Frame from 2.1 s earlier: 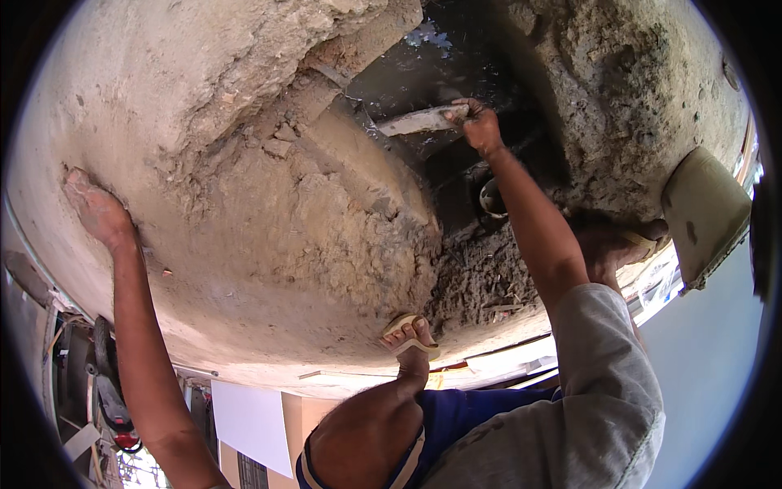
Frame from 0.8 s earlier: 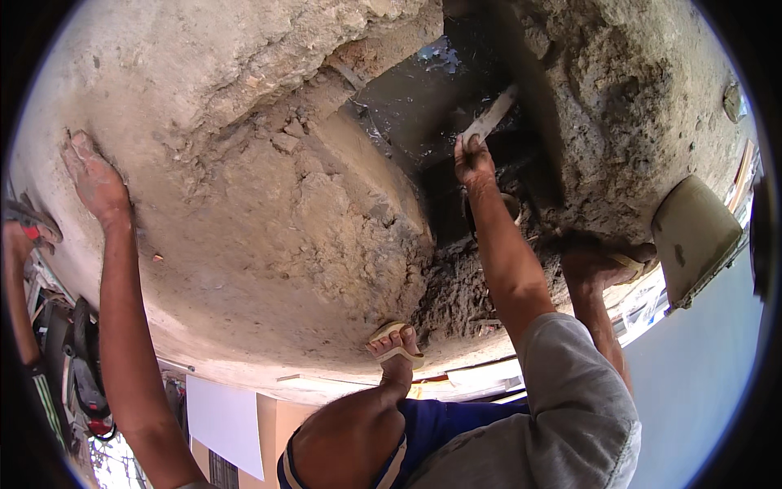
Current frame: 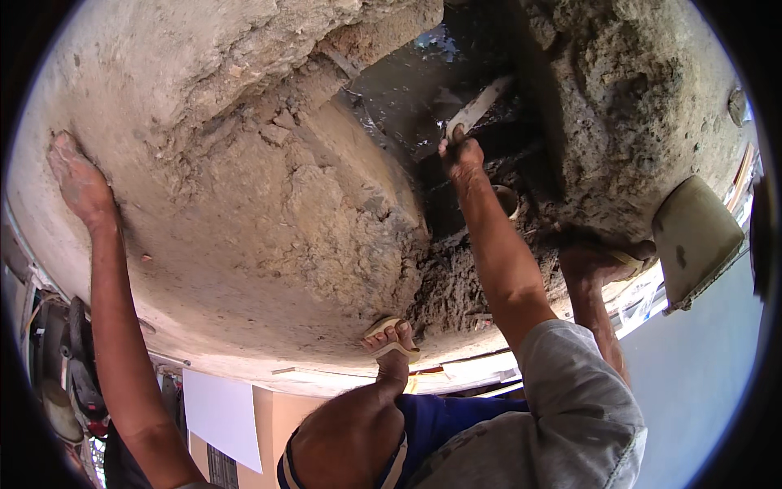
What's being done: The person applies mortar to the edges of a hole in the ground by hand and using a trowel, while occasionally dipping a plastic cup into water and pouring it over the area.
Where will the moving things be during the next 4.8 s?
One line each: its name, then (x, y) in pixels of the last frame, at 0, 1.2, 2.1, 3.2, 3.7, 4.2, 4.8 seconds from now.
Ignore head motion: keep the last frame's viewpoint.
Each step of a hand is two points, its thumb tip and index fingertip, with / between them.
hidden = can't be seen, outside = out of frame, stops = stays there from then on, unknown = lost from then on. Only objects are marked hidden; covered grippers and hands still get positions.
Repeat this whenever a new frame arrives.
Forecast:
flat wooden stick: (477, 109) (487, 90) (490, 68) (464, 142) (450, 155) (635, 83) (702, 57)
left hand: (68, 142)/(58, 137) (66, 154)/(57, 141) (68, 156)/(59, 142) (70, 142)/(59, 139) (74, 127)/(54, 132) (88, 118)/(65, 124) (95, 120)/(70, 126)
right hand: (462, 125)/(454, 128) (470, 106)/(466, 104) (495, 76)/(491, 72) (465, 175)/(457, 174) (466, 203)/(458, 205) (585, 223)/(576, 202) unknown

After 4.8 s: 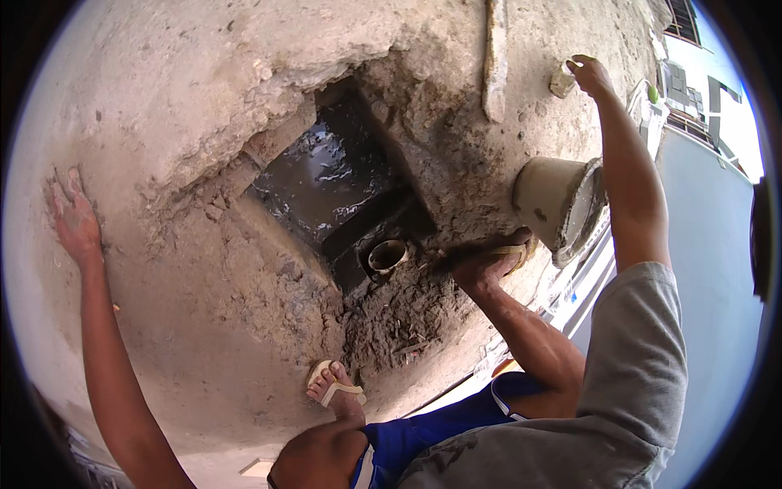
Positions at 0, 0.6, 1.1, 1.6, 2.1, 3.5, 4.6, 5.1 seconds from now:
clear plastic cup: (563, 79) (369, 209) (341, 191) (317, 176) (411, 207) (357, 205) (287, 184) (426, 209)
left hand: (80, 179)/(57, 177) (74, 171)/(52, 168) (62, 191)/(51, 183) (72, 180)/(54, 169) (79, 168)/(51, 172) (82, 181)/(62, 167) (77, 190)/(59, 170) (81, 182)/(58, 169)
right hand: (568, 63)/(574, 58) (368, 203)/(372, 198) (363, 180)/(369, 178) (313, 183)/(316, 187) (432, 231)/(435, 222) (375, 219)/(378, 216) (303, 193)/(304, 196) (452, 241)/(459, 231)

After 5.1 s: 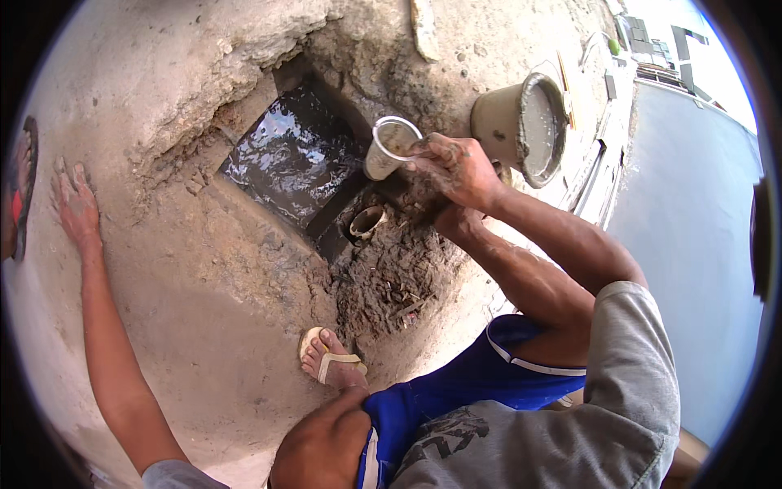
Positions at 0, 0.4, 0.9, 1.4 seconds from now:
clear plastic cup: (390, 148) (552, 154) (595, 136) hidden
left hand: (78, 168)/(58, 159) (148, 273)/(115, 260) (160, 296)/(126, 290) (206, 260)/(168, 239)
right hand: (416, 166)/(422, 158) (575, 152)/(566, 160) (615, 140)/(611, 154) (431, 60)/(435, 55)

